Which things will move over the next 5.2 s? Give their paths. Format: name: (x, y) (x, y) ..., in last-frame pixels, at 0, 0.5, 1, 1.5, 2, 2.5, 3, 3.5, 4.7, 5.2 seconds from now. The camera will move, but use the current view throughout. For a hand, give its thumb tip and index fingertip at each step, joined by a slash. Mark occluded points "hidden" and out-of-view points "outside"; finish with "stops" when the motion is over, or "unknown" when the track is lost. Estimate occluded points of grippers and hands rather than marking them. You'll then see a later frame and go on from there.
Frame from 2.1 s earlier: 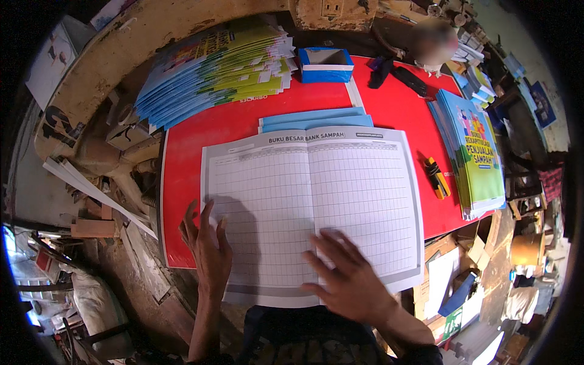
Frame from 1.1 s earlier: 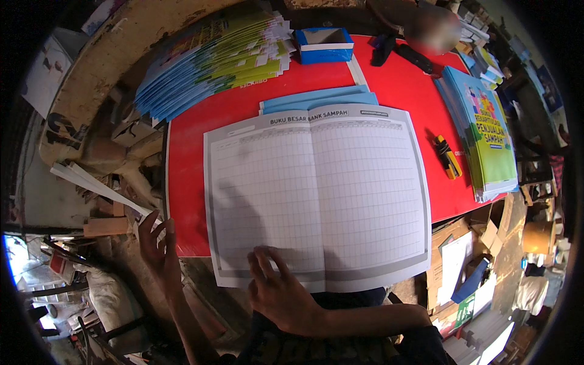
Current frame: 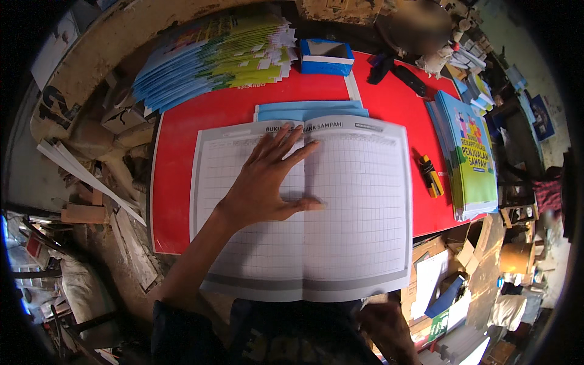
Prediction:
yellow and black stapler: (430, 176) (437, 173) (357, 177) (338, 178) (344, 173) (339, 175) (344, 170) (348, 177) (340, 188) (374, 218)
left hand: (321, 209)/(317, 148) (326, 214)/(308, 148) (331, 212)/(305, 145) (337, 210)/(311, 144) (336, 210)/(312, 145) (336, 210)/(309, 147) (334, 212)/(309, 147) (335, 212)/(306, 145) (333, 221)/(318, 151) (314, 237)/(306, 168)
right hand: (364, 313)/(363, 313) (427, 174)/(439, 163) (353, 190)/(347, 162) (345, 186)/(327, 168) (334, 185)/(328, 164) (339, 186)/(325, 165) (333, 181)/(327, 161) (337, 185)/(330, 162) (331, 197)/(320, 181) (362, 224)/(361, 197)

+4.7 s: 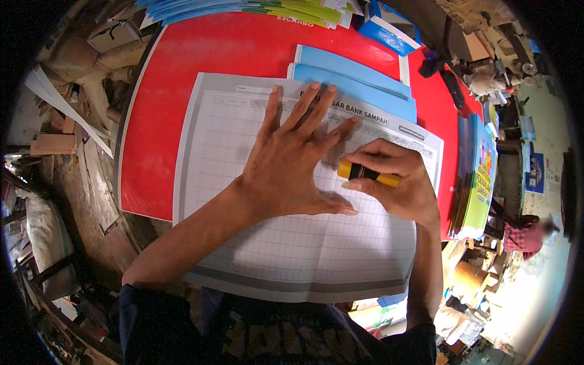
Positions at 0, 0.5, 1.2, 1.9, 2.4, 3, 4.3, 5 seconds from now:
yellow and black stapler: (368, 174) (397, 220) (346, 252) (352, 247) (357, 237) (352, 247) (348, 252) (344, 250)
left hand: (347, 207)/(355, 123) (321, 221)/(340, 139) unknown
right hand: (355, 181)/(349, 160) (381, 222)/(390, 194) (355, 254)/(343, 235) (342, 255)/(342, 228) (343, 245)/(344, 220) (349, 255)/(345, 231) (346, 259)/(341, 235) (334, 266)/(332, 239)

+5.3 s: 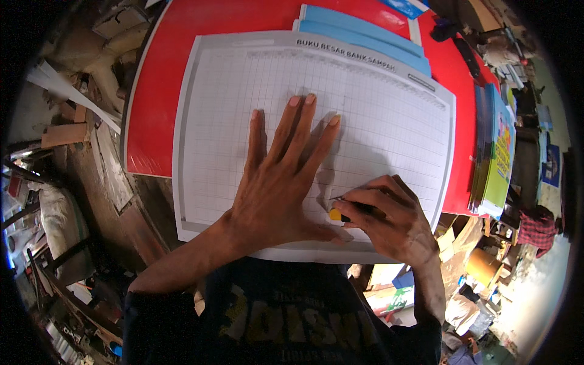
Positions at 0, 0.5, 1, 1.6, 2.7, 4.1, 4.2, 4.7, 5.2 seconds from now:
open ledger booklet with blue and green cover: (335, 153) (328, 145) (407, 28) (344, 169) stops
yellow and black stapler: (349, 214) (470, 170) (462, 173) (481, 181) (386, 143) (466, 149) (464, 149) (460, 148) (416, 153)
left hand: (331, 234)/(334, 122) (265, 254)/(298, 224) unknown
right hand: (352, 225)/(344, 206) (465, 166)/(474, 160) (449, 165)/(464, 160) (477, 179)/(476, 166) (369, 158)/(380, 129) (464, 141)/(458, 139) (461, 140)/(456, 136) (459, 138)/(456, 136) (399, 154)/(407, 141)

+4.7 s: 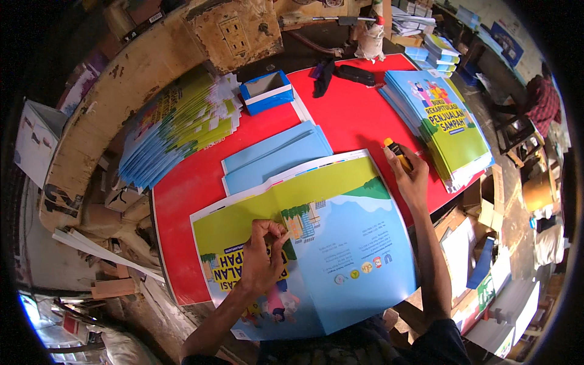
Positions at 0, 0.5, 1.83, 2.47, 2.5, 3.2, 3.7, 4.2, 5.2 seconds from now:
open ledger booklet with blue and green cover: (299, 248) (299, 248) (299, 248) (302, 246) (301, 240) (292, 221) stops
yellow and black stapler: (399, 155) (341, 207) (302, 229) (376, 209) (378, 215) (328, 253) (330, 251) (342, 233) (409, 169)
left hand: (282, 238)/(277, 230) (288, 241)/(281, 219) (248, 85)/(246, 77) (324, 302)/(323, 243) (322, 297)/(318, 235) (320, 275)/(304, 209) (319, 275)/(301, 207) (320, 272)/(301, 206) (309, 271)/(279, 206)
right hand: (388, 151)/(391, 148) (324, 220)/(333, 202) (292, 252)/(305, 224) (364, 222)/(365, 210) (360, 229)/(362, 214) (341, 256)/(320, 244) (337, 260)/(323, 243) (351, 238)/(339, 223) (306, 258)/(290, 255)

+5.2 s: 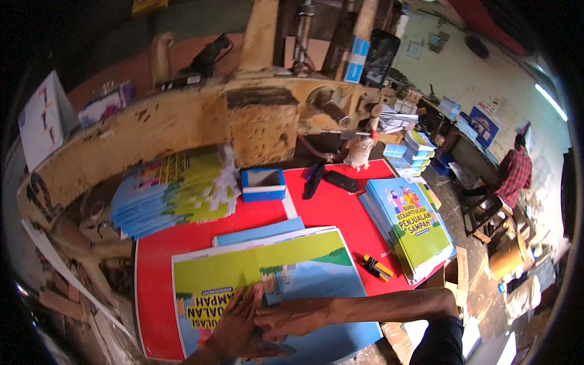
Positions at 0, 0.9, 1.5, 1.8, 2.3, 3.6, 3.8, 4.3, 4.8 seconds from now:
right hand: (278, 337)/(265, 333) (275, 352)/(266, 335) (281, 353)/(277, 337) (283, 348)/(278, 334) (298, 312)/(296, 300) (294, 317)/(293, 303) (310, 305)/(308, 290) (395, 77)/(401, 48) (386, 61)/(383, 30)

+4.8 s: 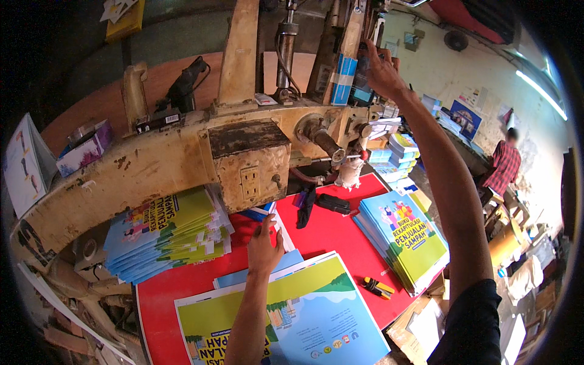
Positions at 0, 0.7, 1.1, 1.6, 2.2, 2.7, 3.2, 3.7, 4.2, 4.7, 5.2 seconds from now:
left hand: (279, 231)/(271, 215) (281, 233)/(277, 220) (282, 235)/(280, 227) (282, 235)/(281, 230) (275, 239)/(273, 233) (278, 233)/(277, 230) (276, 234)/(274, 230) (281, 233)/(280, 230) stops
right hand: (369, 72)/(365, 40) (384, 76)/(388, 73) (376, 82)/(371, 96) (373, 86)/(373, 95) (380, 116)/(376, 102) outside outside outside outside outside outside

